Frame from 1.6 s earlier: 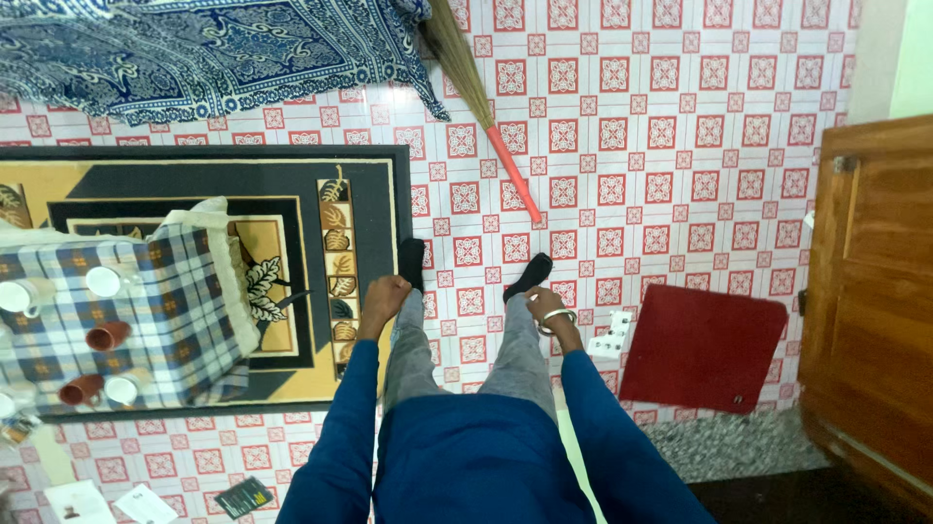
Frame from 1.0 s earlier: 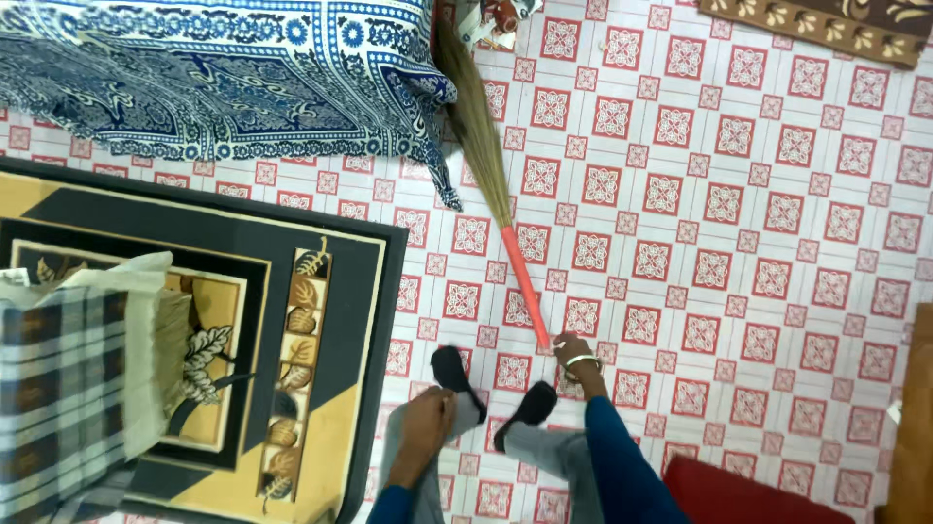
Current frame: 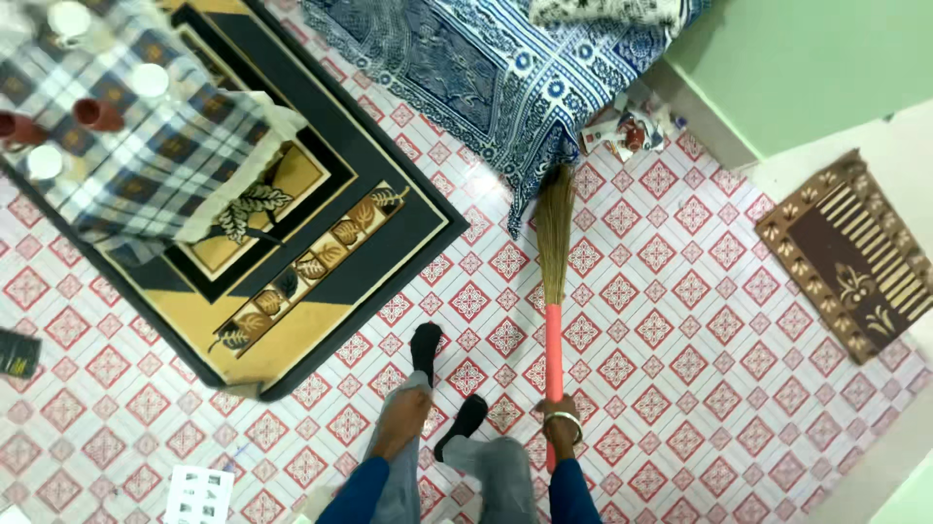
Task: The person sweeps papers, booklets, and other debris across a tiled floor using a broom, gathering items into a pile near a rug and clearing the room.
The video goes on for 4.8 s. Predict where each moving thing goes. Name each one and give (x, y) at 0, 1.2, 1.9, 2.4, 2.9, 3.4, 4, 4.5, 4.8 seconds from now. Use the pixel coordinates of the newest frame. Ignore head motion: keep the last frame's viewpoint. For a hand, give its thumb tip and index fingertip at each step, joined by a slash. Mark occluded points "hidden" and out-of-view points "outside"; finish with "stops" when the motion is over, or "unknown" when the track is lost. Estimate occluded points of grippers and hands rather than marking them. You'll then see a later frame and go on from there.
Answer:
grass broom with red handle: (553, 303) (265, 429) (22, 383) outside outside outside outside outside outside
left hand: (430, 394)/(425, 401) outside (42, 448)/(70, 437) outside outside outside outside outside outside
right hand: (539, 405)/(551, 403) (361, 433)/(371, 412) (146, 385)/(155, 354) outside outside outside outside outside outside

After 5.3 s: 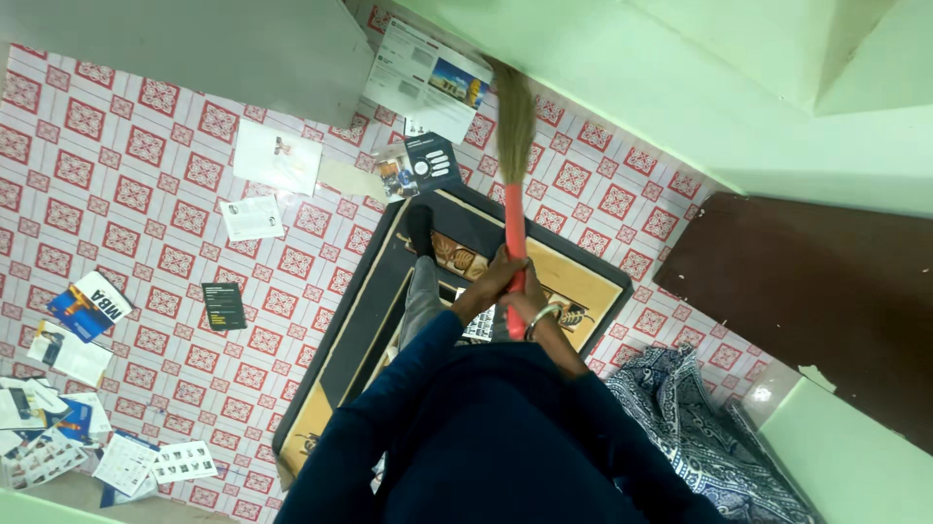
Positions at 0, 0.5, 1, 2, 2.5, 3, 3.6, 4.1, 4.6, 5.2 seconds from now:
grass broom with red handle: (513, 185) (495, 174) (418, 246) (321, 267) (341, 254) (218, 336) (249, 343) (140, 338) (38, 331) (121, 286)
black brochure: (223, 306) (223, 306) (223, 306) (223, 306) (223, 306) (223, 306) (223, 306) (203, 321) (47, 340) outside
white leaflet with one portrait: (277, 156) (277, 156) (277, 156) (277, 156) (277, 156) (277, 156) (277, 156) (277, 156) (277, 156) (46, 251)
small white paper: (252, 218) (252, 218) (252, 218) (206, 234) (179, 243) stops
open brochure with building photo: (427, 82) (426, 83) (389, 75) (389, 75) (389, 75) (389, 75) (389, 75) (389, 75) hidden hidden
left hand: (523, 258)/(517, 250) (510, 217)/(512, 210) (482, 266)/(462, 272) (377, 288)/(376, 288) (374, 284)/(374, 279) (284, 328)/(275, 327) (269, 320)/(275, 313) (160, 314)/(168, 310) (133, 314)/(109, 322) (162, 297)/(171, 287)
right hand: (503, 300)/(516, 266) (519, 245)/(515, 224) (506, 300)/(481, 264) (398, 319)/(382, 283) (384, 315)/(379, 278) (301, 358)/(275, 331) (281, 331)/(292, 332) (164, 331)/(165, 314) (111, 353)/(87, 324) (148, 319)/(157, 318)

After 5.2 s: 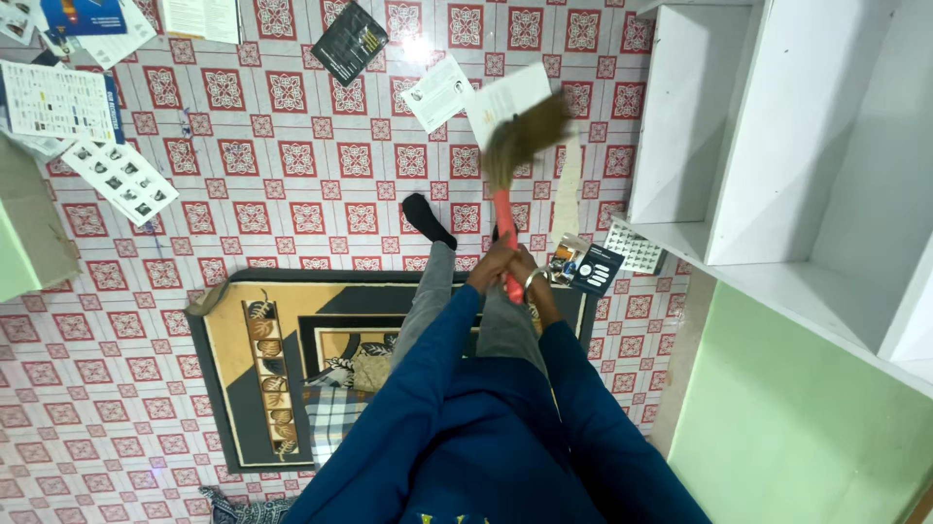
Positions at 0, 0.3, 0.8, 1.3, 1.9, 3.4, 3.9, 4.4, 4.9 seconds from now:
grass broom with red handle: (501, 194) (394, 149) (459, 159) (324, 151) (473, 41) outside outside outside outside
black brochure: (350, 44) (234, 23) (242, 6) (242, 6) (242, 6) (242, 6) (242, 6) (242, 6) outside
white leaflet with one portrait: (506, 102) (302, 27) (165, 13) (165, 13) (165, 13) (165, 13) (165, 13) (165, 13) outside
small white paper: (437, 93) (290, 81) hidden hidden hidden hidden hidden hidden hidden
left hand: (523, 253)/(508, 229) (454, 221)/(430, 198) (446, 241)/(447, 215) (381, 209)/(371, 196) (465, 137)/(447, 123) outside outside outside outside
right hand: (502, 255)/(498, 255) (443, 237)/(442, 224) (428, 242)/(441, 223) (369, 238)/(368, 205) (444, 147)/(451, 127) outside outside outside outside

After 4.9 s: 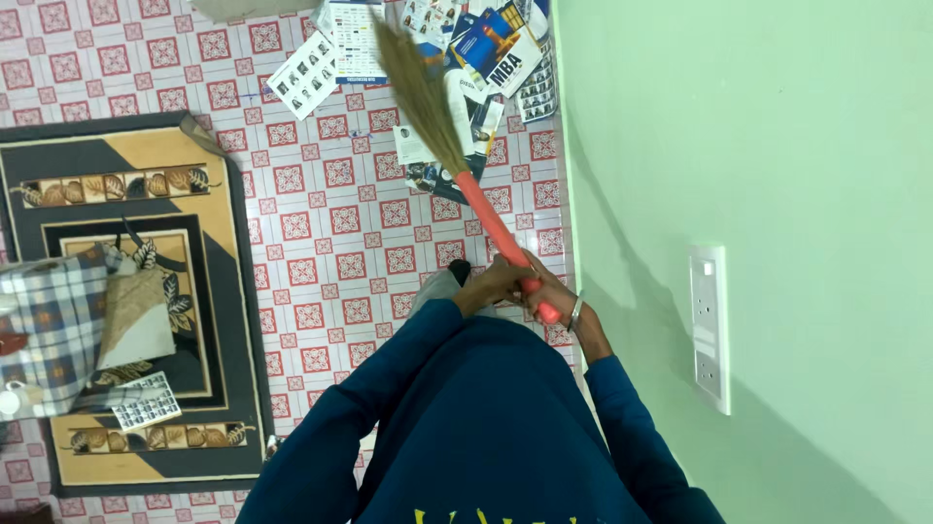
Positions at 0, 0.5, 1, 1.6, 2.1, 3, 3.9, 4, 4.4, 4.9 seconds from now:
grass broom with red handle: (462, 175) (447, 226) (486, 130) (375, 164) (364, 84) (265, 12) outside outside outside outside
white leaflet with one portrait: (433, 131) (419, 112) (410, 66) (454, 83) (454, 83) (454, 83) (454, 83) (454, 83) hidden hidden
white sheet with rows of portraits: (306, 76) (306, 76) (306, 76) (306, 76) (306, 76) (306, 76) (306, 76) outside outside hidden
left hand: (532, 271)/(522, 264) (485, 253)/(490, 262) (503, 212)/(502, 205) (429, 181)/(444, 187) (410, 148)/(398, 138) (278, 45)/(293, 52) (181, 5)/(199, 16) outside/(189, 0) outside/(104, 8) outside
right hand: (534, 305)/(526, 252) (471, 278)/(474, 262) (487, 229)/(508, 194) (425, 215)/(419, 206) (402, 177)/(409, 137) (268, 70)/(274, 67) (181, 33)/(182, 31) (181, 28)/(187, 28) outside/(47, 2) outside

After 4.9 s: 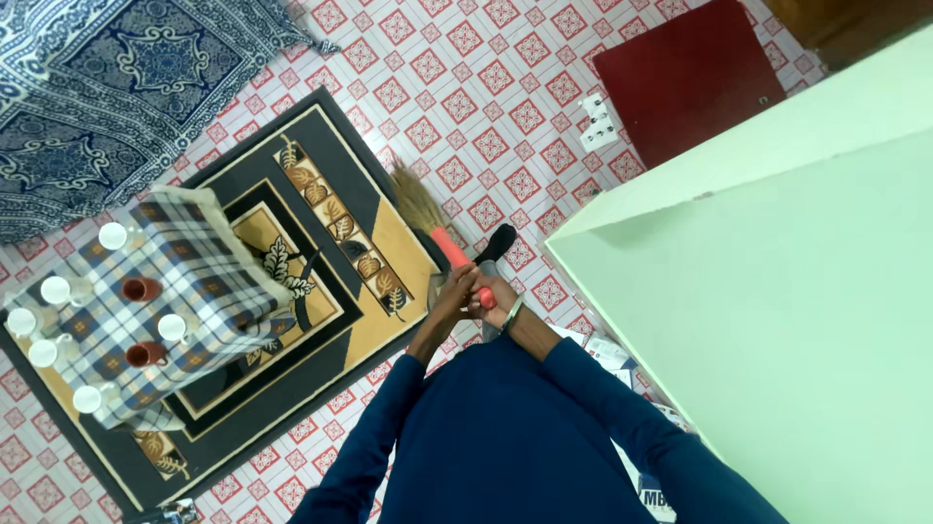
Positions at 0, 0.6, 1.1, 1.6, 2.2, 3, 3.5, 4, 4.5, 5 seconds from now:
grass broom with red handle: (437, 230) (609, 97) (559, 40) outside (661, 58) outside (578, 27) outside outside outside
small printed paper scrap: (598, 122) (598, 122) outside outside outside stops
small green wrapper: hidden hidden (620, 114) (620, 114) (620, 114) outside outside outside outside outside
left hand: (471, 275)/(477, 270) (569, 130)/(571, 146) (560, 82)/(562, 95) (560, 28)/(554, 47) (610, 32)/(601, 60) (621, 42)/(609, 45) (564, 57)/(561, 60) outside outside outside
right hand: (473, 284)/(475, 285) (564, 145)/(567, 144) (543, 99)/(545, 99) (535, 24)/(553, 30) (595, 74)/(594, 88) outside (536, 32)/(533, 37) outside outside outside

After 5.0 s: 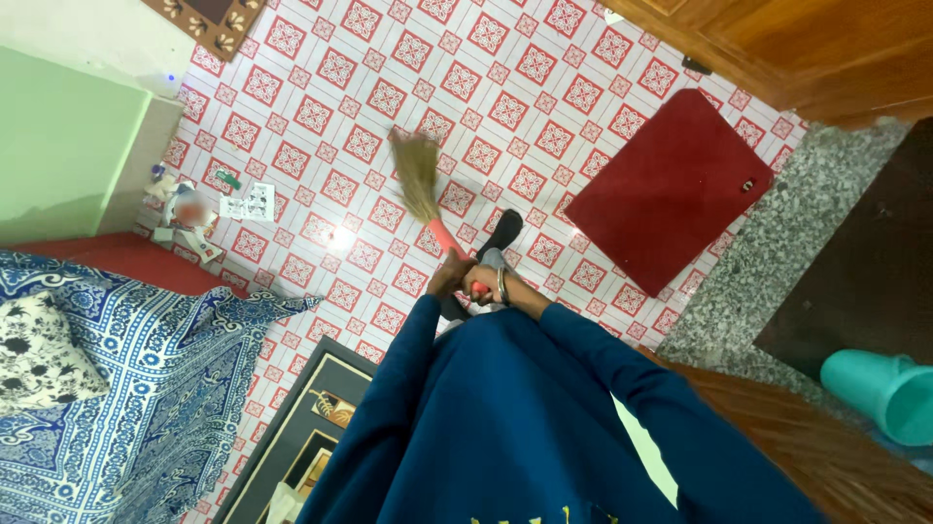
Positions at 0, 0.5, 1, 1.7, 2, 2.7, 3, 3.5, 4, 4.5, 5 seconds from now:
grass broom with red handle: (434, 221) (489, 111) (471, 91) (341, 6) outside outside outside outside outside outside (215, 73)
left hand: (479, 257)/(464, 253) (524, 202)/(497, 171) (483, 150)/(494, 144) (423, 45)/(403, 54) outside outside outside outside outside outside (280, 75)/(278, 83)
right hand: (464, 290)/(468, 288) (505, 228)/(509, 206) (460, 160)/(461, 157) (416, 68)/(423, 67) (429, 7)/outside outside outside outside outside outside (296, 90)/(292, 93)

